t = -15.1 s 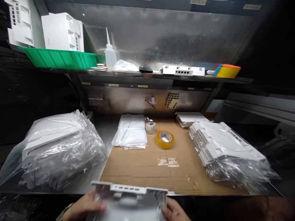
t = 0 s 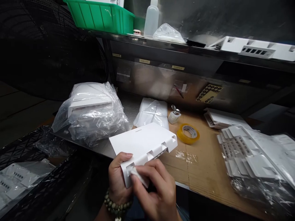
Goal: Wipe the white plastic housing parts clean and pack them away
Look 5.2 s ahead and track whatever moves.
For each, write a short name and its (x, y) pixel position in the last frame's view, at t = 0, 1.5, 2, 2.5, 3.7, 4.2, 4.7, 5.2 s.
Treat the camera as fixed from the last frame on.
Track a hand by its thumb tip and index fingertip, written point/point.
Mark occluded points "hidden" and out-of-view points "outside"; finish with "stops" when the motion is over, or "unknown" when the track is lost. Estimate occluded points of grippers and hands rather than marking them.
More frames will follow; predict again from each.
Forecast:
white plastic housing panel: (143, 145) (146, 164) (151, 150) (173, 156) (159, 142) (142, 142) (144, 150) (147, 159)
small white wiping pad: (138, 176) (199, 157) (213, 156) (223, 163) (148, 172) (202, 165) (225, 152) (201, 137)
right hand: (140, 175)/(138, 172) (201, 159)/(195, 155) (219, 154)/(211, 152) (229, 157)/(218, 154) (152, 175)/(150, 170) (199, 164)/(198, 161) (221, 154)/(221, 150) (204, 139)/(202, 134)

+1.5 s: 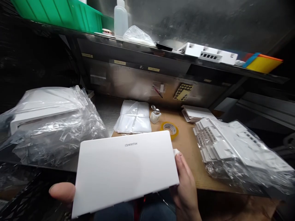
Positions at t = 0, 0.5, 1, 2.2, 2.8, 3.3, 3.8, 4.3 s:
white plastic housing panel: (127, 171) (128, 156) (149, 159) (136, 146) (122, 148) (125, 156) (128, 166) (137, 165)
small white wiping pad: (176, 153) (186, 150) (193, 155) (122, 183) (177, 161) (193, 145) (174, 134) (141, 141)
right hand: (177, 155)/(173, 151) (190, 147)/(185, 146) (197, 148)/(189, 147) (127, 184)/(123, 179) (175, 160)/(174, 157) (191, 147)/(190, 143) (176, 136)/(175, 132) (147, 146)/(145, 140)

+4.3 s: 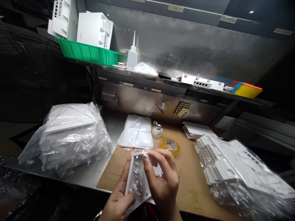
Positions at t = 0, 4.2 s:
white plastic housing panel: (140, 179) (191, 188)
small white wiping pad: (145, 154) (173, 147)
left hand: (138, 189)/(131, 157) (141, 144)/(140, 141)
right hand: (150, 159)/(148, 153) (217, 204)/(201, 194)

